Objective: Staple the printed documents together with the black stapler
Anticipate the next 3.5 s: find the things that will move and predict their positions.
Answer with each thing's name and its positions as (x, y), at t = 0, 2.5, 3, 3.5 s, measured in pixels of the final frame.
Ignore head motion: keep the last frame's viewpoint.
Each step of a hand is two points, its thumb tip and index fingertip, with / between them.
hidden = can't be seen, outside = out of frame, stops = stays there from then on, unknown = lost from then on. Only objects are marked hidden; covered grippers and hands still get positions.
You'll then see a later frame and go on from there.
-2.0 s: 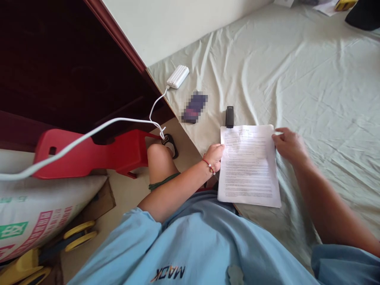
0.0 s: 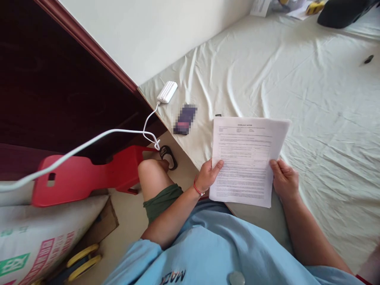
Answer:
stack of printed documents: (246, 161) (240, 169) (245, 168) (248, 165)
right hand: (270, 161)/(269, 172) (282, 157)/(278, 157) (278, 159)/(280, 160) (275, 164)/(275, 162)

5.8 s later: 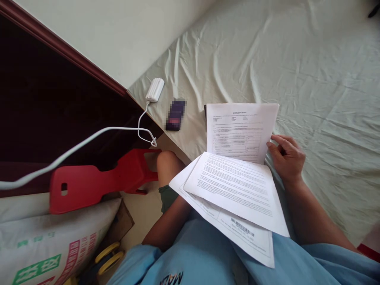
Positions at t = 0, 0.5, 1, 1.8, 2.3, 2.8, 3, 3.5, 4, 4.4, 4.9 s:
stack of printed documents: (239, 158) (242, 151) (242, 149) (240, 149) (235, 155) (233, 151) (233, 149) (240, 152) (242, 159) (240, 159) (232, 160)
right hand: (269, 142)/(268, 138) (269, 143)/(272, 139) (274, 152)/(274, 151) (276, 162)/(273, 158) (271, 194)/(269, 196) (306, 138)/(288, 130) (301, 137)/(285, 126) (271, 147)/(262, 136) (259, 154)/(254, 148) (259, 153)/(252, 148) (260, 132)/(255, 119)

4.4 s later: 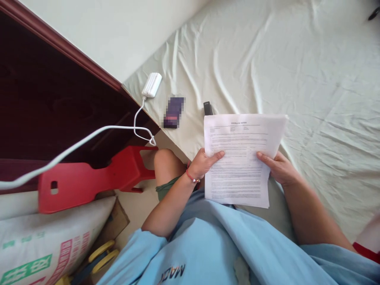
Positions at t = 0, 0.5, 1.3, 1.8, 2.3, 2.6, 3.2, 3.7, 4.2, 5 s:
stack of printed documents: (240, 159) (232, 160) (230, 164) (232, 167) (233, 166) (235, 162) (240, 160) (240, 158) (239, 157) (227, 162)
left hand: (225, 153)/(226, 147) (220, 152)/(222, 148) (218, 152)/(221, 150) (209, 141)/(211, 146) (210, 138)/(213, 142) (212, 138)/(213, 139) (216, 139)/(217, 138) (216, 137)/(215, 138) (216, 136)/(217, 135) (201, 141)/(205, 145)
right hand: (258, 153)/(252, 148) (261, 132)/(256, 119) (217, 121)/(216, 126) (214, 124)/(214, 129) (215, 123)/(216, 129) (220, 121)/(220, 125) (218, 121)/(220, 124) (217, 120)/(217, 123) (221, 124)/(206, 122) (257, 129)/(258, 124)

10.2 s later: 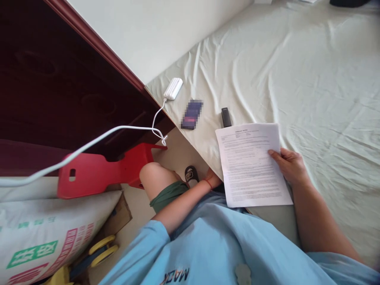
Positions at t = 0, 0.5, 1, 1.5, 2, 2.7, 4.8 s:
stack of printed documents: (252, 165) (252, 165) (253, 163) (259, 155) (257, 157) (253, 170) (254, 160)
right hand: (268, 151)/(265, 152) (268, 151)/(265, 152) (270, 150)/(268, 150) (280, 147)/(280, 144) (277, 149)/(274, 146) (282, 146)/(277, 148) (277, 149)/(280, 149)

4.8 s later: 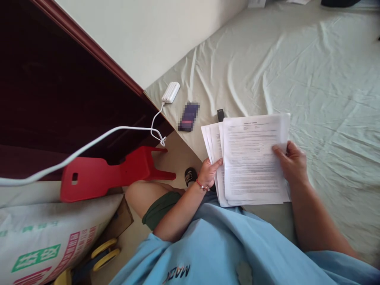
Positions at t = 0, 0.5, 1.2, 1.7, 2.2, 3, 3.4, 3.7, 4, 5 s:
left hand: (226, 160)/(225, 155) (219, 154)/(222, 155) (216, 153)/(223, 154) (217, 154)/(226, 155) (216, 154)/(226, 156) (215, 154)/(226, 155) (215, 154)/(225, 156) (217, 156)/(227, 158) (218, 156)/(228, 159) (224, 153)/(225, 158)

